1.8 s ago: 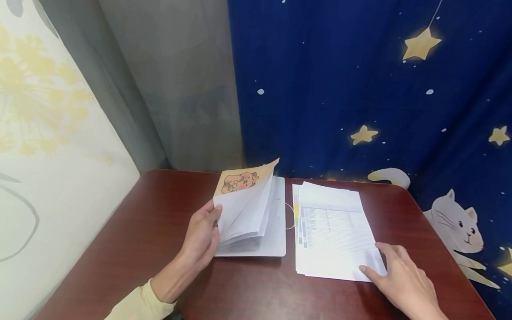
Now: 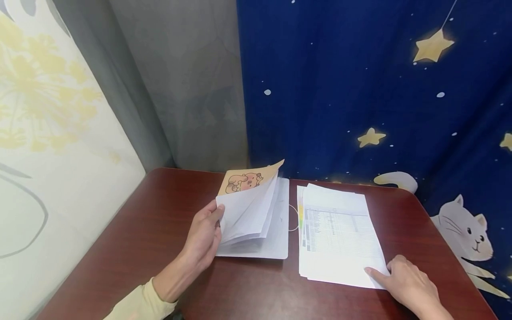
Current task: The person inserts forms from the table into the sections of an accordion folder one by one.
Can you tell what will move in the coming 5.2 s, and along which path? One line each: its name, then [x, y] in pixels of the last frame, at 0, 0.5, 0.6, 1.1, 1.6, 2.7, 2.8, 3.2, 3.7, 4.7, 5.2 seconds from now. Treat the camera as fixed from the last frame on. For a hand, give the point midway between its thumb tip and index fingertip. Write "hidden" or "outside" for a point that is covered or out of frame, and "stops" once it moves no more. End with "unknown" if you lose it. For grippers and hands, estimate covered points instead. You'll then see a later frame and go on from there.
accordion folder with cartoon cover: [250, 211] [249, 210] [249, 210] [249, 210] [249, 209] [248, 210] [249, 210] [246, 208] [244, 207] [241, 203] [241, 203]
white printed form: [342, 233] [345, 234] [346, 235] [345, 234] [346, 229] [331, 214] [326, 214] [312, 213] [301, 212] [287, 202] [281, 202]
right hand: [375, 276] [379, 274] [379, 273] [382, 262] [380, 261] [359, 249] [356, 249] [342, 245] [329, 237] [312, 223] [301, 224]

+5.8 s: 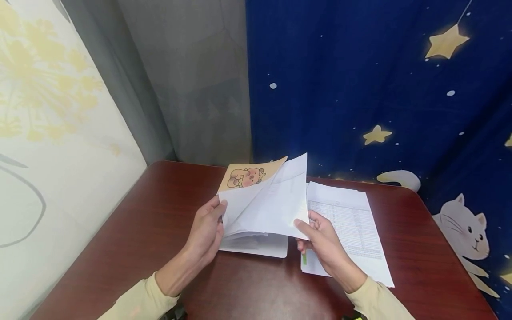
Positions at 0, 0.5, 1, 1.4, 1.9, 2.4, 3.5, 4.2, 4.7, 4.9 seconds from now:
accordion folder with cartoon cover: [244, 199] [244, 199] [245, 199] [246, 201] [248, 202] [249, 204] [250, 205] stops
white printed form: [276, 201] [270, 203] [267, 204] [266, 204] [263, 206] [261, 209] [261, 210] hidden hidden hidden
right hand: [289, 220] [278, 217] [271, 213] [266, 208] [263, 217] [266, 219] [261, 212] [296, 226] [328, 243] [342, 250]

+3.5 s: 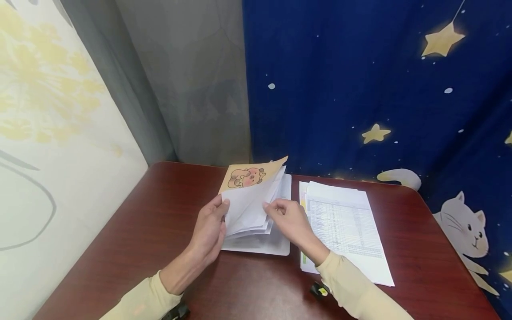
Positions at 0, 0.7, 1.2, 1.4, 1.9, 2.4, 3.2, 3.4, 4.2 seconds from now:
white printed form: [346, 229] [346, 229] [346, 229] [346, 229] [346, 229] [343, 228] [345, 228] [343, 228] [344, 216]
right hand: [260, 212] [295, 225] [327, 242] [342, 249] [366, 251] [372, 264] [372, 262] [374, 260] [377, 248]

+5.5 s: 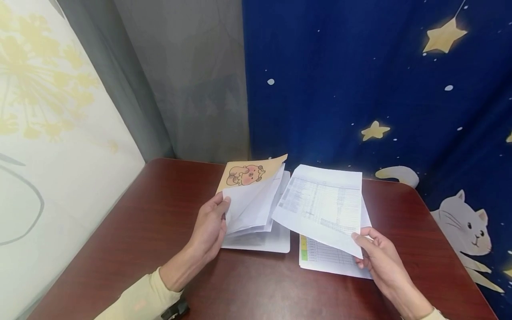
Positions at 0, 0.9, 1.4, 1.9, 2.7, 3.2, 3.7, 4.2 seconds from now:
white printed form: [322, 206] [312, 210] [300, 208] [293, 206] [285, 206] [281, 207] [278, 209] [276, 211]
right hand: [349, 235] [340, 238] [326, 235] [317, 232] [302, 227] [293, 226] [285, 222] [279, 221]

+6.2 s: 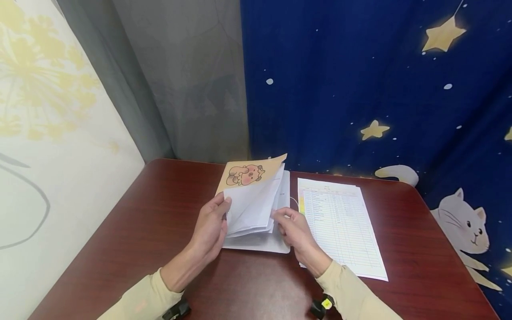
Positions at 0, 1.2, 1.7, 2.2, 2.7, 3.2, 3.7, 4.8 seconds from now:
right hand: [267, 218] [304, 246] [327, 251] [361, 256] [371, 261] [372, 263] [373, 262] [372, 267]

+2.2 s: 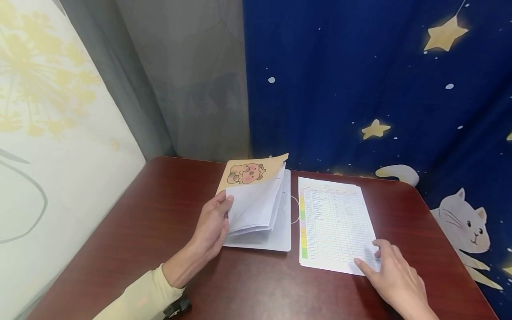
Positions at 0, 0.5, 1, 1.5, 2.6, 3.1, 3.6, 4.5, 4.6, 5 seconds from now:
right hand: [361, 255] [372, 260] [372, 262] [373, 261] [372, 266] [374, 263] [375, 255] [379, 255] [378, 255] [375, 254]

